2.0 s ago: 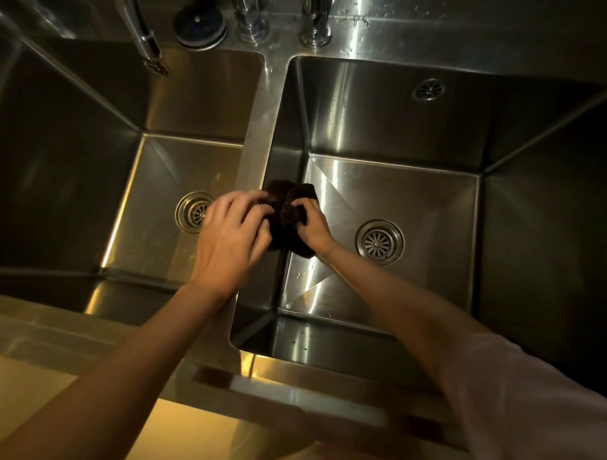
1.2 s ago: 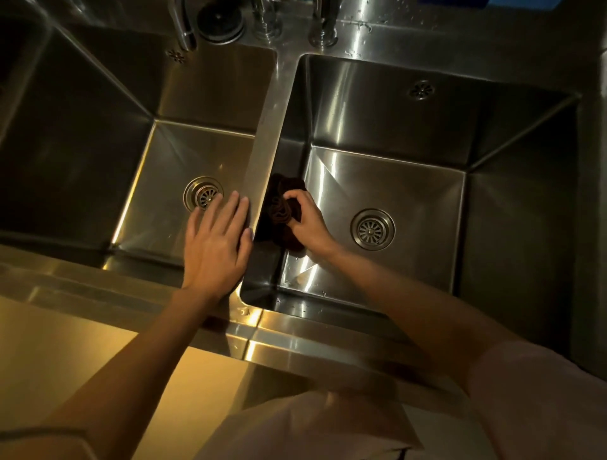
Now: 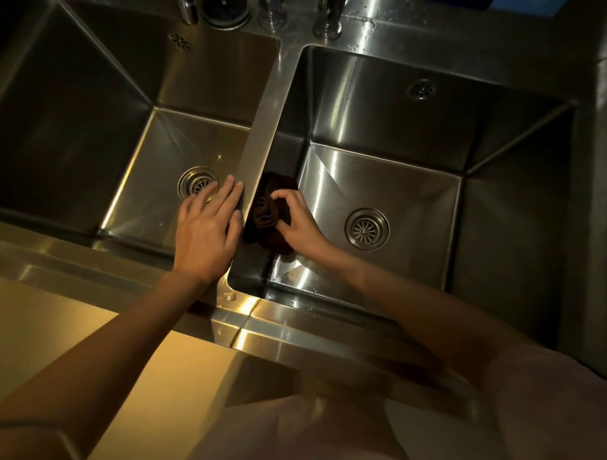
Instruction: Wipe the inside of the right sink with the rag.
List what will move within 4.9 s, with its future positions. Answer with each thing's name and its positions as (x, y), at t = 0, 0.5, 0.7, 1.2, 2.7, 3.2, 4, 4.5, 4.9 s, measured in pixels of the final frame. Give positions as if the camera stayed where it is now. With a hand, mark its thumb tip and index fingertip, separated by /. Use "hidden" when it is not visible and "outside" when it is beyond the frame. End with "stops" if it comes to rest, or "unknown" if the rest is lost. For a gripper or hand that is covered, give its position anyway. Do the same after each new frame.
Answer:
dark brown rag: (271, 212) (285, 228) (271, 223) (272, 237) (274, 250) (259, 267) (281, 277) (297, 287) (301, 284)
right hand: (274, 220)/(273, 200) (284, 232)/(281, 216) (276, 228)/(273, 210) (269, 243)/(270, 224) (273, 274)/(265, 254) (267, 274)/(251, 250) (287, 286)/(269, 282) (302, 290)/(281, 285) (312, 290)/(291, 287)

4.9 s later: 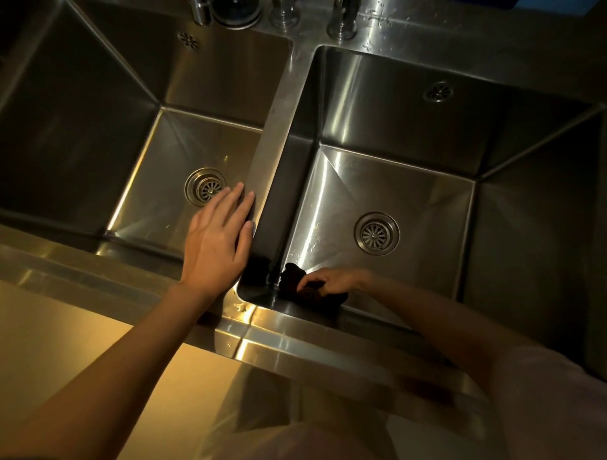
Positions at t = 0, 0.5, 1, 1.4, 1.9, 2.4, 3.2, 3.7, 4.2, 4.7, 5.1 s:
dark brown rag: (309, 290) (334, 305) (335, 303) (335, 301) (368, 317) (358, 308) (383, 320) (384, 317) (431, 337) (398, 317) (442, 339)
left hand: (249, 220)/(249, 191) (252, 226)/(250, 199) (304, 262)/(300, 243) (301, 261)/(299, 247) (300, 266)/(297, 250) (301, 269)/(298, 253) (305, 277)/(302, 256) (306, 273)/(304, 254) (304, 275)/(300, 258) stops
right hand: (321, 297)/(299, 293) (345, 308)/(318, 302) (343, 306)/(321, 299) (349, 304)/(327, 299) (379, 320)/(353, 313) (385, 312)/(357, 311) (409, 324)/(383, 323) (409, 322)/(382, 322) (459, 342)/(432, 342) (426, 320)/(399, 322) (474, 342)/(447, 347)

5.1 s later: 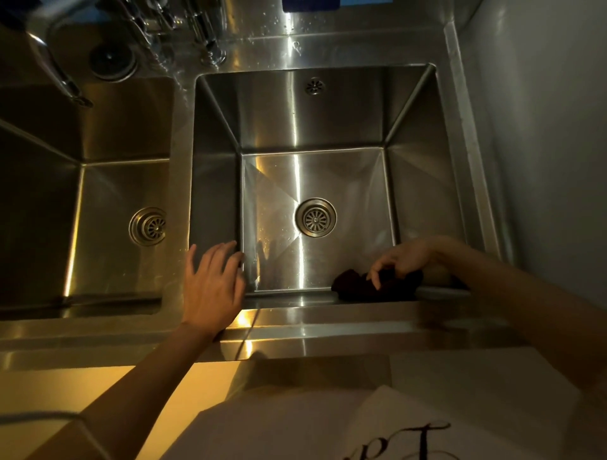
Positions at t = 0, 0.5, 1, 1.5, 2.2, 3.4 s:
dark brown rag: (376, 286) (374, 285) (373, 283) (397, 285) (398, 284) (352, 223)
left hand: (241, 271)/(238, 262) (292, 268)/(289, 263) (291, 270)/(288, 269) (293, 272)/(290, 271) (290, 272)/(290, 260) (271, 210)/(276, 193)
right hand: (401, 279)/(379, 291) (398, 277)/(381, 290) (390, 277)/(371, 291) (422, 274)/(403, 289) (416, 271)/(396, 288) (373, 240)/(360, 206)

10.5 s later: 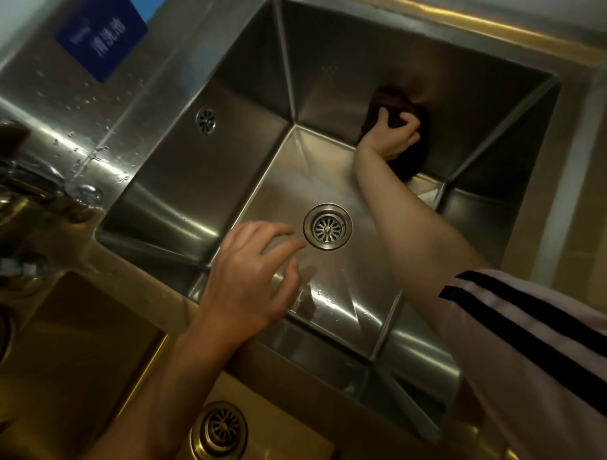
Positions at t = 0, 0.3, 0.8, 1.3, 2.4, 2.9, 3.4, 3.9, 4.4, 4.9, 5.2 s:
dark brown rag: (394, 131) (399, 71) (376, 135) (381, 104) (367, 92) (346, 100) (348, 94) (330, 88) (329, 101) (308, 52) (320, 117)
left hand: (294, 257)/(300, 241) (290, 256)/(295, 242) (295, 259)/(299, 235) (293, 257)/(298, 235) (287, 249)/(290, 211) (285, 247)/(288, 201) (286, 250)/(289, 204) (285, 248)/(286, 203) (285, 247)/(286, 208) (280, 246)/(280, 208) (279, 240)/(271, 201)
right hand: (386, 114)/(400, 119) (387, 41)/(405, 50) (358, 118)/(374, 125) (370, 82)/(386, 89) (349, 72)/(366, 78) (332, 85)/(349, 89) (336, 78)/(350, 84) (311, 64)/(327, 72) (312, 87)/(325, 91) (285, 31)/(303, 37) (307, 103)/(319, 107)

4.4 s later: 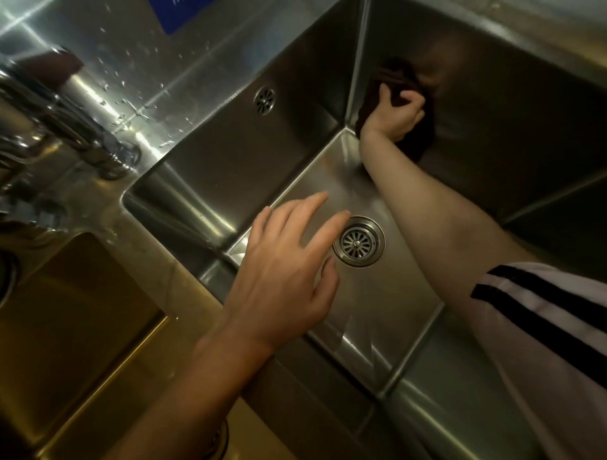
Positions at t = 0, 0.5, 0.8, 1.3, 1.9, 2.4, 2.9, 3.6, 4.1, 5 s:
dark brown rag: (396, 108) (391, 49) (380, 123) (389, 57) (366, 99) (353, 130) (300, 200) (290, 207) (299, 201) (322, 250)
left hand: (330, 259)/(340, 213) (326, 255)/(333, 213) (325, 249)/(323, 202) (326, 255)/(320, 217) (317, 246)/(312, 214) (311, 240)/(305, 209) (289, 239)/(289, 220) (278, 245)/(279, 232) (275, 242)/(279, 227) (278, 245)/(280, 221)
right hand: (382, 89)/(395, 97) (373, 21)/(389, 31) (371, 106)/(381, 112) (374, 28)/(386, 34) (351, 81)/(360, 81) (337, 134)/(341, 124) (293, 213)/(283, 209) (270, 240)/(264, 222) (284, 228)/(285, 212) (316, 289)/(310, 268)

